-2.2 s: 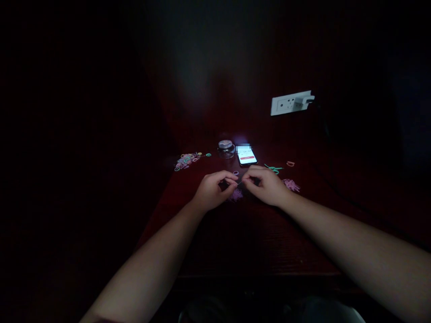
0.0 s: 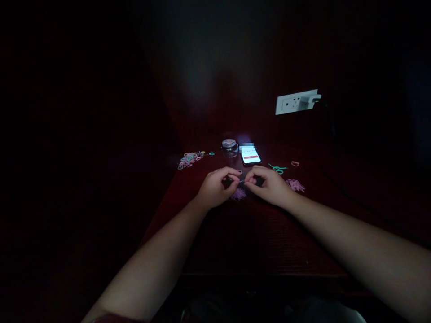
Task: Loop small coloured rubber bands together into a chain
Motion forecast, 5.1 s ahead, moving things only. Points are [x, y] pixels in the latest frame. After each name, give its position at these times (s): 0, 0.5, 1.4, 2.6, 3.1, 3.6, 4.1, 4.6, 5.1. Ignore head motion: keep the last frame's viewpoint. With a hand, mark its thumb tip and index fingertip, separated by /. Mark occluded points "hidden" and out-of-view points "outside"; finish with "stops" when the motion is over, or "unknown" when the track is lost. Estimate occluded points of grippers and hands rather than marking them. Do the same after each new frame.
left hand: [238, 182]/[241, 174] [240, 185]/[241, 175] [240, 183]/[240, 175] [227, 181]/[231, 177] [233, 206]/[234, 186] [234, 199]/[235, 190] [237, 203]/[239, 188] [236, 201]/[239, 190] [205, 177]/[202, 170]
right hand: [246, 183]/[246, 184] [246, 184]/[246, 185] [245, 185]/[246, 186] [247, 184]/[248, 186] [242, 200]/[239, 190] [243, 197]/[239, 191] [242, 193]/[239, 189] [244, 192]/[240, 189] [246, 188]/[241, 187]

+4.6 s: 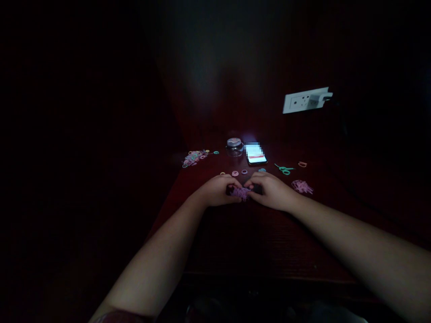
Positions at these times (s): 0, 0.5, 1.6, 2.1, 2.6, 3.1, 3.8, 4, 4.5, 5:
left hand: [241, 201]/[243, 190] [209, 176]/[206, 169] [195, 169]/[194, 166] [239, 173]/[235, 170] [247, 180]/[242, 175] [244, 182]/[245, 175] [244, 181]/[245, 175] [243, 181]/[245, 175] [243, 181]/[247, 180] [244, 182]/[245, 181]
right hand: [248, 192]/[244, 189] [251, 188]/[246, 187] [252, 185]/[249, 186] [251, 184]/[247, 179] [251, 181]/[249, 182] stops

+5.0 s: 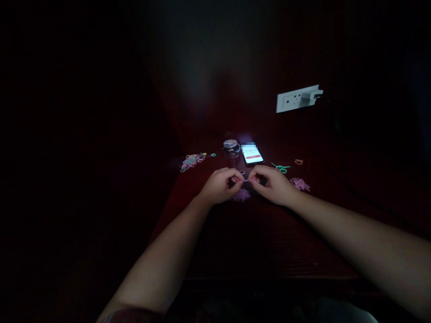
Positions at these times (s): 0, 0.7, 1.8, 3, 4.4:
left hand: [242, 183]/[243, 182] [243, 183]/[244, 182] [242, 184]/[241, 184] [241, 186]/[241, 186] [236, 188]/[237, 188]

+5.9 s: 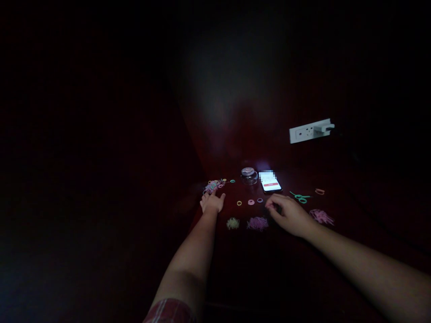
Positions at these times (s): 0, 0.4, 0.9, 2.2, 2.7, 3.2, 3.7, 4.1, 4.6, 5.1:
small purple rubber band: hidden hidden [219, 199] [254, 210] [261, 212] stops
left hand: [225, 193]/[216, 191] [220, 196]/[216, 192] [221, 197]/[217, 198] [253, 211]/[247, 208] [261, 215]/[258, 212] [259, 215]/[260, 215] stops

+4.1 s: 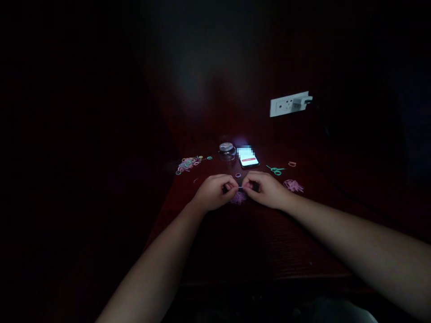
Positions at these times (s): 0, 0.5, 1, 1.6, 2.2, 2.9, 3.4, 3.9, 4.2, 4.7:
small purple rubber band: [195, 180] [195, 180] [195, 180] [195, 180] [195, 180] [214, 177] [238, 185] stops
left hand: [236, 189]/[237, 190] [237, 190]/[238, 191] [234, 192]/[237, 192] [230, 191]/[233, 191] [194, 185]/[192, 181] [214, 178]/[214, 179] [233, 187]/[235, 188] [237, 192]/[239, 189] [238, 192]/[239, 192] [236, 188]/[238, 190]

